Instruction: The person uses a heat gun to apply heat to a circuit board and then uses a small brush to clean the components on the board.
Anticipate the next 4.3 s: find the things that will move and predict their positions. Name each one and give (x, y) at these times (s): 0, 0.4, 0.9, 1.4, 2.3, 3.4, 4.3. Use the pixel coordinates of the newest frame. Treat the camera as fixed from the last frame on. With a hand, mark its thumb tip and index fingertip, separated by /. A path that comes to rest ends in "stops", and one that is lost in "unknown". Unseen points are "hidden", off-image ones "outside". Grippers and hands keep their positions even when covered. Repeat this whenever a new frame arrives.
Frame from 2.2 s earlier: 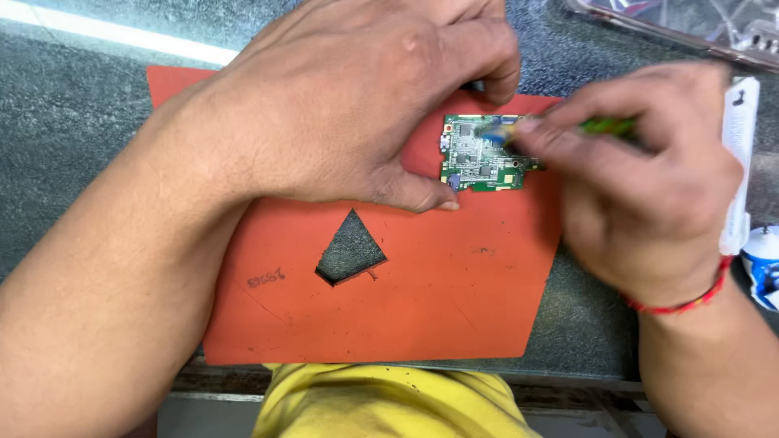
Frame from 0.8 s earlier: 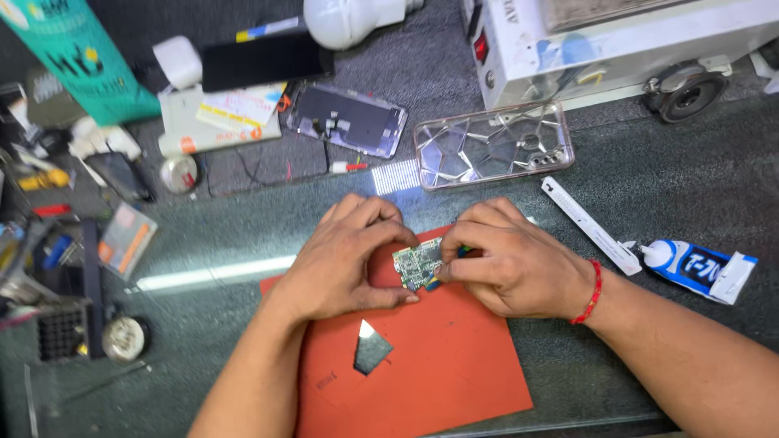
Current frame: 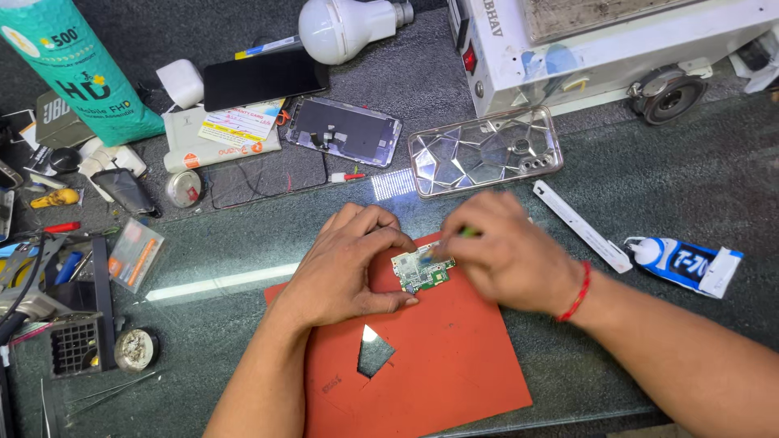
blue and green toothbrush: (465, 234) (485, 240) (485, 240) (457, 257) (495, 255) (496, 293) (501, 279)
left hand: (409, 310)/(410, 253) (408, 310)/(410, 254) (408, 311)/(410, 255) (408, 310)/(408, 255) (399, 307)/(403, 255) (400, 301)/(403, 251) (402, 283)/(402, 227)
right hand: (461, 260)/(445, 260) (470, 264)/(454, 264) (478, 260)/(459, 255) (478, 260)/(456, 256) (465, 245)/(471, 207) (454, 289)/(451, 256) (460, 273)/(456, 235)

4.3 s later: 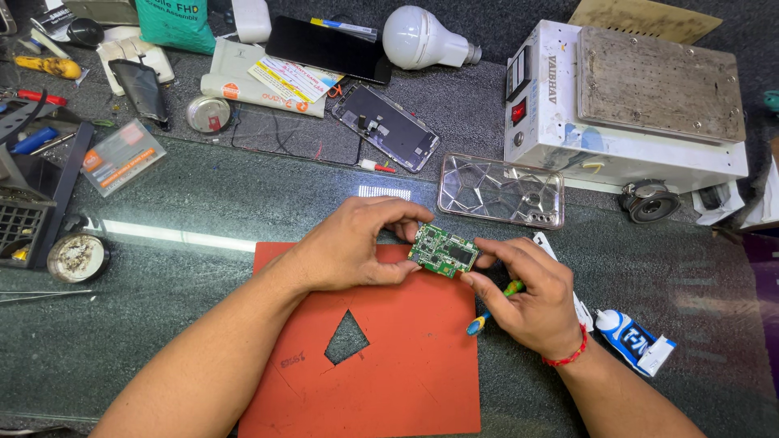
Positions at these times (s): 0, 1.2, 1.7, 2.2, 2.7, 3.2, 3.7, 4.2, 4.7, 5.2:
small green circuit board: (443, 252) (441, 250) (440, 252) (441, 262) (439, 276) (439, 270) (437, 261) (438, 259) (437, 261) (419, 281)
blue and green toothbrush: (506, 294) (506, 293) (505, 292) (506, 298) (502, 302) (503, 300) (501, 300) (501, 300) (502, 300) (493, 313)
left hand: (413, 272)/(431, 220) (411, 266)/(431, 217) (412, 270)/(431, 222) (406, 278)/(426, 233) (400, 298)/(421, 257) (401, 293)/(411, 257) (404, 282)/(427, 225) (407, 280)/(430, 227) (404, 284)/(433, 229) (385, 293)/(416, 255)
right hand: (467, 280)/(476, 243) (464, 281)/(476, 244) (463, 281)/(472, 244) (463, 289)/(474, 250) (461, 300)/(473, 259) (464, 293)/(471, 256) (461, 292)/(469, 256) (462, 291)/(465, 252) (461, 293)/(467, 255) (450, 311)/(458, 274)

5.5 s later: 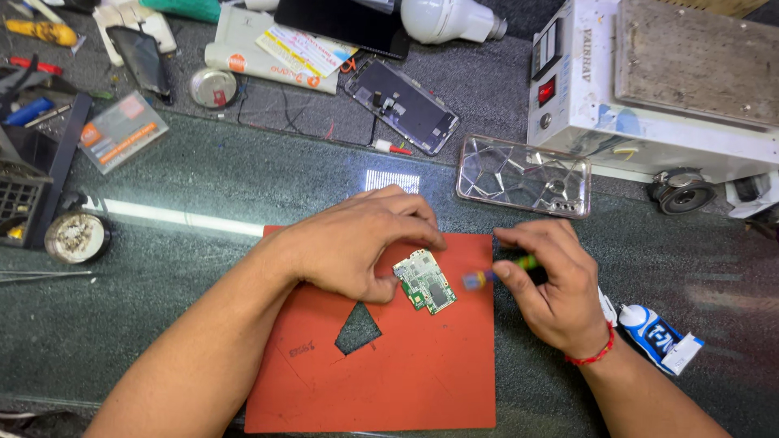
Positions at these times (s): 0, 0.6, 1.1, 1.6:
blue and green toothbrush: (515, 265) (502, 253) (508, 254) (484, 266)
left hand: (389, 285)/(433, 249) (412, 267)/(425, 244) (407, 279)/(406, 267) (394, 311)/(406, 265)
right hand: (489, 271)/(496, 240) (492, 260)/(496, 235) (502, 256)/(501, 242) (490, 277)/(472, 253)

